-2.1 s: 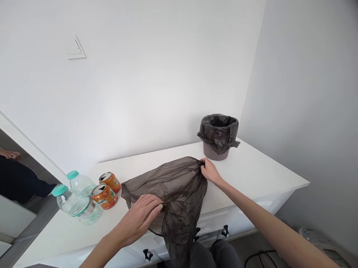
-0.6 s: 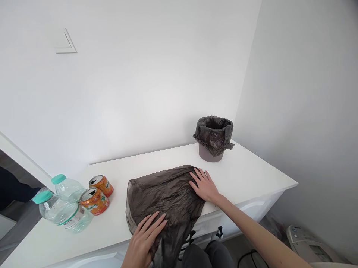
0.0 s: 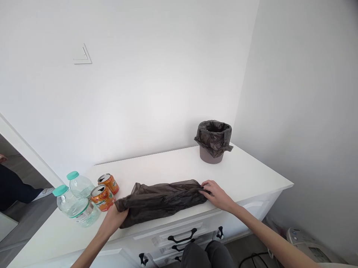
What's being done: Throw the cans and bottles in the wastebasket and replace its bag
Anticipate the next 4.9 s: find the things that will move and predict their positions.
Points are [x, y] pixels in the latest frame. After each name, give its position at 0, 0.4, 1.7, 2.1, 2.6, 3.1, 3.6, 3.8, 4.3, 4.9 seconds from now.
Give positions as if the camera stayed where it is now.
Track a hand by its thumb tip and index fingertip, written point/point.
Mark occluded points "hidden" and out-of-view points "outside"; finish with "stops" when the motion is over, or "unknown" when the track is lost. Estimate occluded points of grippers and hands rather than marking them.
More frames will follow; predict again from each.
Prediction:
spare black trash bag: [161, 200] [169, 198] [173, 227] [141, 221] [145, 221] [149, 212] [154, 207] [153, 214] [154, 206] [153, 209]
left hand: [130, 202]/[130, 208] [141, 193]/[144, 176] [175, 220]/[181, 203] unknown
right hand: [201, 191]/[202, 195] [200, 182]/[198, 179] [192, 233]/[191, 221] [153, 192]/[153, 194] [152, 196]/[160, 188] [161, 246]/[154, 211] [166, 203]/[162, 184] [156, 204]/[148, 196] [159, 202]/[155, 192] [168, 199]/[170, 192]

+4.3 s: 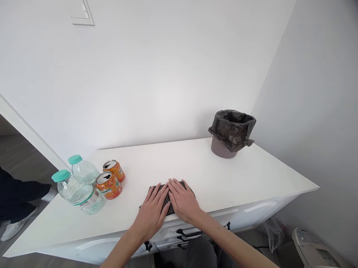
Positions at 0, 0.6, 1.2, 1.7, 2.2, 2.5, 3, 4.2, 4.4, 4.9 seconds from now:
spare black trash bag: [167, 199] [165, 202] [220, 184] [255, 173] stops
left hand: [169, 206]/[172, 187] [149, 200]/[153, 186] [148, 196]/[151, 187] [149, 196]/[153, 186] [150, 196]/[153, 185] [152, 193]/[153, 181] [154, 190]/[154, 178] [154, 190]/[154, 178] unknown
right hand: [170, 194]/[164, 183] [180, 191]/[181, 183] unknown

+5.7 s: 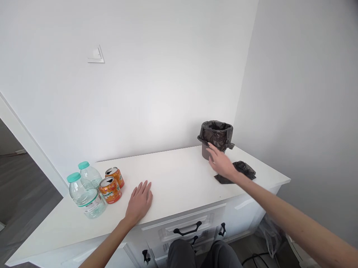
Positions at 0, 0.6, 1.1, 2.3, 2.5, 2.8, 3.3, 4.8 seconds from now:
mauve plastic wastebasket: [213, 145] [209, 151] [186, 169] [183, 169] stops
black bin liner bag: [216, 135] [208, 140] [186, 156] stops
clear bottle with teal cap: [87, 197] [87, 197] [87, 197] [108, 153] [113, 141] [171, 140] [171, 149] hidden
right hand: [211, 158]/[206, 149] [212, 138]/[211, 131] [196, 154]/[193, 148] [209, 180]/[210, 178] [209, 180]/[209, 179] [209, 179]/[210, 179] [209, 180]/[209, 180] [208, 181]/[207, 181]

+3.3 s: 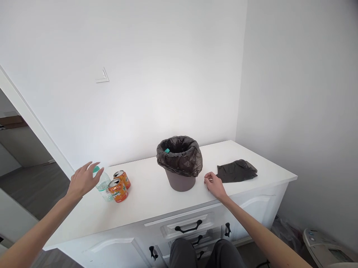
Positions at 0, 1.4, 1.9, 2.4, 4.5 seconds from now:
orange soda can: [118, 191] [118, 191] [119, 194] [119, 199] [170, 147]
orange soda can: [123, 179] [123, 179] [123, 179] [123, 179] [133, 150]
left hand: [105, 166]/[101, 163] [125, 177]/[117, 170] unknown

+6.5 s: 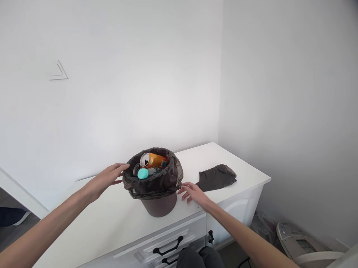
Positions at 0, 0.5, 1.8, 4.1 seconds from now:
black bin liner bag: [154, 181] [152, 176] [148, 170] [133, 169]
right hand: [182, 187]/[180, 189] [170, 156]/[171, 154] [214, 167]/[213, 164] [110, 145]/[123, 160]

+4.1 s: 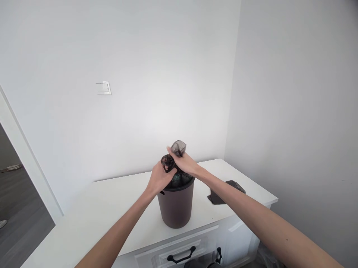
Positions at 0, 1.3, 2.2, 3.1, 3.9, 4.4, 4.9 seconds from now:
mauve plastic wastebasket: [176, 197] [176, 197] [176, 197] [176, 200] [171, 185] [173, 179] [174, 178]
black bin liner bag: [177, 170] [176, 173] [173, 177] [176, 169] [217, 161] [211, 168] [213, 170]
left hand: [176, 169]/[173, 170] [174, 154]/[179, 163] [161, 156]/[162, 161] [167, 193]/[166, 188] [174, 185]/[171, 179] [177, 181]/[173, 176] [177, 180]/[173, 175]
right hand: [165, 149]/[171, 162] [178, 158]/[177, 162] [190, 186]/[188, 182] [176, 152]/[177, 155] [231, 149]/[233, 152] [220, 162]/[221, 162] [227, 165]/[227, 166]

